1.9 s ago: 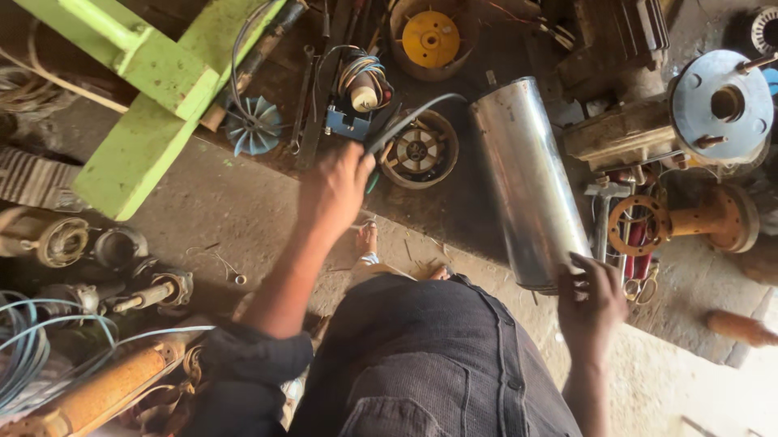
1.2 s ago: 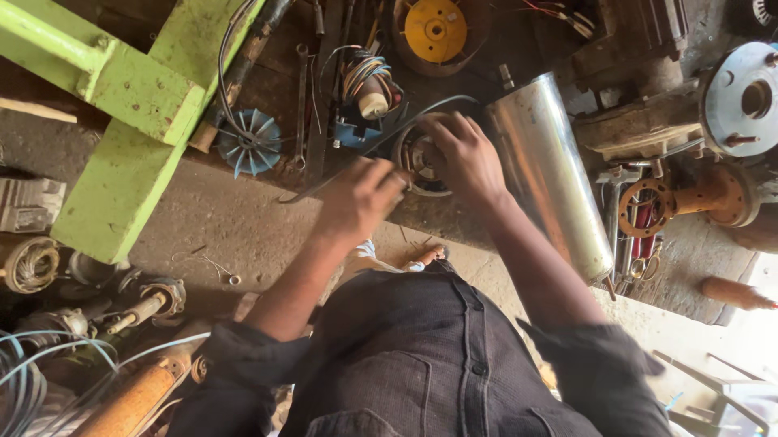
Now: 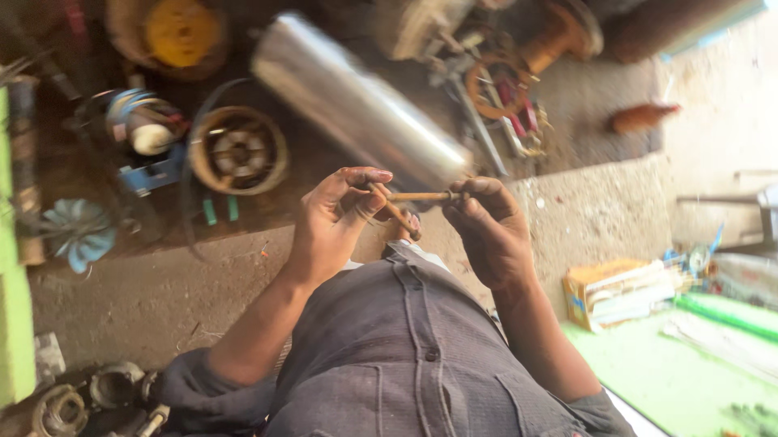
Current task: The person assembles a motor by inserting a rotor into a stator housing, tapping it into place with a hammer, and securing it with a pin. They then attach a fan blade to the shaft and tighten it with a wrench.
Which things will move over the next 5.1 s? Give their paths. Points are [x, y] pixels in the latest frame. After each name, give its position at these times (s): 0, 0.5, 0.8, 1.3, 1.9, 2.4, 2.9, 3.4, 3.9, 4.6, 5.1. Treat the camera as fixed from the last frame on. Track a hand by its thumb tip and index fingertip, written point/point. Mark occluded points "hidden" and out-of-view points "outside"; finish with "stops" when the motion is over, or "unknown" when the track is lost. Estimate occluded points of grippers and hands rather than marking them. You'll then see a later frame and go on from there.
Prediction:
long rusty bolt: [422, 197] [485, 210] [502, 213] [510, 211] [578, 125] [583, 120] stops
long rusty bolt: [394, 209] [502, 218] [531, 227] [541, 232] [520, 196] [531, 205] [550, 228] [527, 245] [513, 267] [509, 219] [576, 153]
left hand: [379, 201]/[383, 182] [523, 199]/[519, 184] [559, 212]/[556, 198] [568, 206]/[564, 187] [539, 175]/[525, 168] [556, 179]/[541, 173] [613, 234]/[611, 208] [576, 244]/[591, 222] [571, 248]/[579, 228] [548, 211]/[548, 217] [491, 212]/[484, 205]
right hand: [471, 203]/[471, 188] [526, 226]/[525, 208] [552, 228]/[556, 216] [574, 227]/[581, 214] [582, 161]/[597, 144] [563, 231]/[570, 211] [566, 234]/[570, 220] [566, 243]/[567, 233] [552, 245]/[557, 238] [554, 245]/[559, 222] [604, 166]/[601, 167]

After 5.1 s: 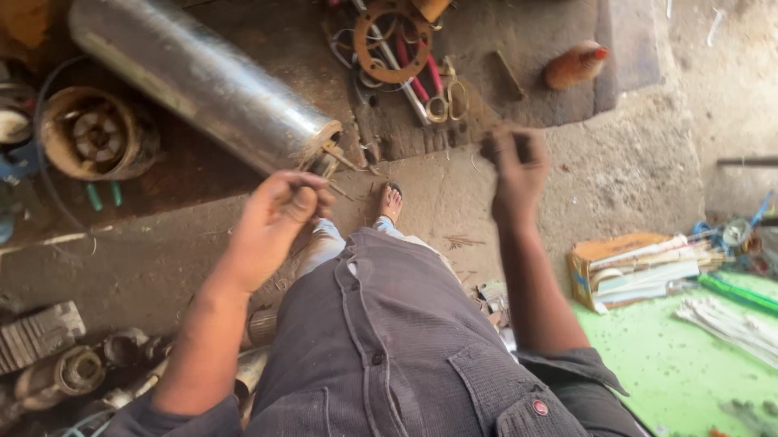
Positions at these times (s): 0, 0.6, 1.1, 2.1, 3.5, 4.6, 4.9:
long rusty bolt: [484, 115] [483, 71] stops
round segmented thrust bearing: [97, 137] [97, 137] [97, 137] [97, 137] [97, 137] [83, 165] [310, 174]
left hand: [311, 195]/[322, 186] [228, 224]/[237, 223] [215, 232]/[225, 229] [101, 193]/[117, 193] [150, 177]/[119, 134] [126, 201]/[74, 133] [302, 218]/[309, 130]
right hand: [499, 130]/[499, 132] [409, 145]/[405, 138] [363, 161]/[365, 179] [318, 156]/[341, 135] [221, 198]/[236, 188] [225, 208]/[239, 189] [348, 188]/[351, 168]

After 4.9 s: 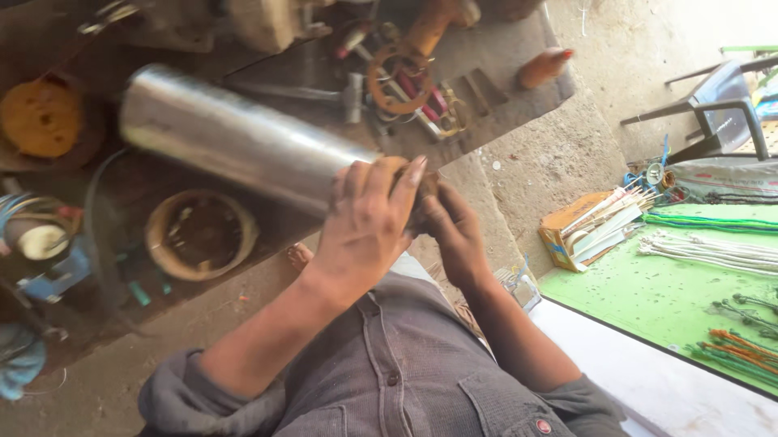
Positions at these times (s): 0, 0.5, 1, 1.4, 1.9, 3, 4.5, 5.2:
round segmented thrust bearing: [411, 194] [512, 123] [502, 104] stops
handful of short bolts and nuts: hidden hidden hidden [176, 225] hidden [305, 223] [382, 186] [474, 70]
left hand: [415, 233]/[425, 154] [421, 215]/[410, 182] [308, 300]/[284, 285] [206, 297]/[177, 287] [171, 220]/[160, 219] [249, 230]/[221, 213] [338, 204]/[299, 159] [212, 314]/[187, 305]
right hand: [428, 202]/[418, 186] [522, 121]/[509, 122] [525, 118]/[518, 124] [497, 110]/[495, 110] [345, 201]/[342, 192] [315, 192]/[295, 189] [390, 160]/[369, 163] [476, 70]/[473, 43]

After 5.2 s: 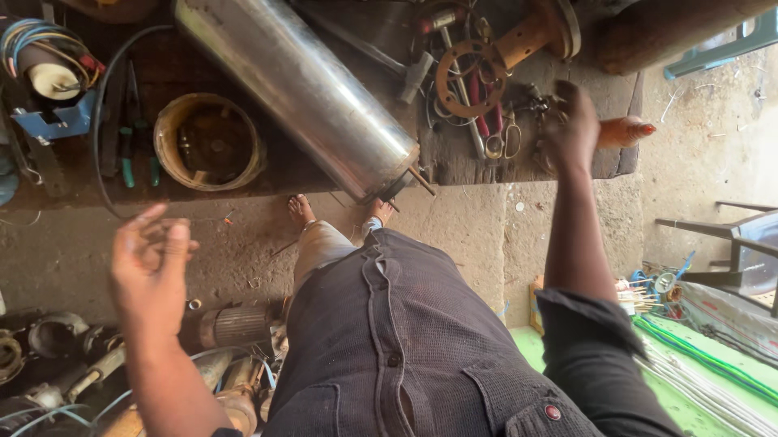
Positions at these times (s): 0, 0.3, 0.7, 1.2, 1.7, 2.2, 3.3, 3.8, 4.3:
handful of short bolts and nuts: [543, 107] [537, 92] stops
small metal nuts: hidden hidden [159, 136] [230, 157] [309, 181] [547, 104] hidden hidden hidden
left hand: [179, 230]/[159, 210] [125, 212]/[106, 193] [156, 146]/[142, 124] [181, 126]/[175, 117] [290, 185]/[281, 163] [210, 166]/[235, 159] [343, 184]/[338, 166] [219, 198]/[215, 191] [175, 162]/[165, 157]
right hand: [546, 108]/[556, 80] [578, 133]/[588, 121] [465, 147]/[465, 139] [392, 172]/[392, 156] [330, 180]/[317, 165] [546, 104]/[547, 93] [379, 197]/[380, 180] [540, 123]/[543, 124] [541, 146]/[541, 145]

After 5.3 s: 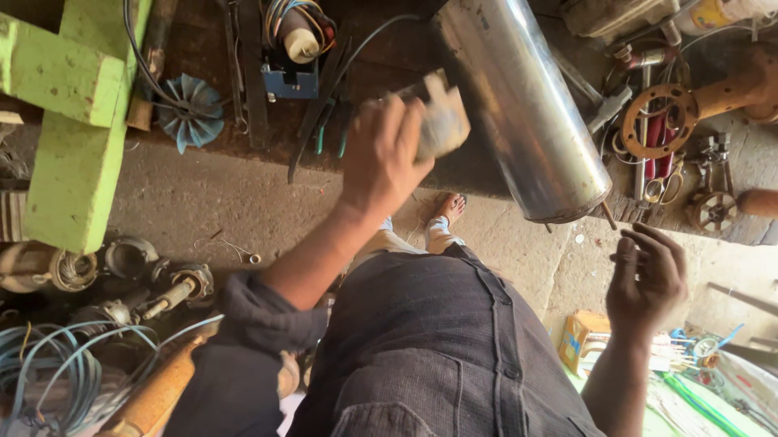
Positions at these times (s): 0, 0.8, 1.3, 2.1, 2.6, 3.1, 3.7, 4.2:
round rusty cup-shaped housing: [425, 119] [419, 130] [404, 147] [413, 122] stops
left hand: [425, 154]/[411, 109] [417, 142]/[412, 115] [381, 132]/[346, 113] [390, 109]/[360, 105] [361, 132]/[345, 112] [387, 121]/[363, 114] [386, 122]/[351, 108] [333, 259]/[303, 255]
right hand: [625, 236]/[626, 236] [626, 245]/[628, 237] [628, 261]/[628, 256] [583, 236]/[584, 227] [567, 219]/[572, 207] [572, 239]/[578, 230] [636, 214]/[636, 201] [567, 167]/[566, 149]

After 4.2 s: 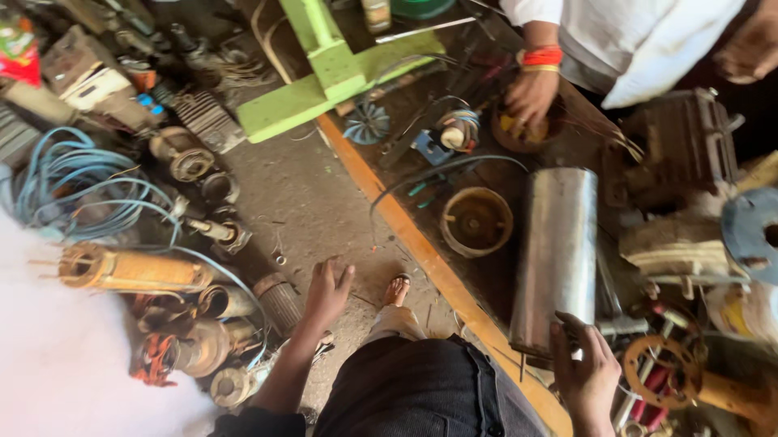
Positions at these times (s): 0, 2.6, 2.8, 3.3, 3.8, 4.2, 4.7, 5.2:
dark strip of emery cloth: hidden hidden [444, 201] [457, 215] [477, 222] [484, 241] [467, 231] [454, 226]
left hand: [355, 264]/[340, 248] outside [395, 171]/[389, 170] [459, 238]/[464, 197] [455, 236]/[462, 185] [439, 226]/[456, 194] [439, 206]/[459, 183] [457, 197]/[467, 189]
right hand: [558, 327]/[564, 315] [518, 263]/[521, 267] [454, 231]/[481, 213] [451, 221]/[460, 202] [489, 218]/[490, 208] [468, 228]/[478, 220] [459, 227]/[466, 223] [448, 221]/[453, 209]

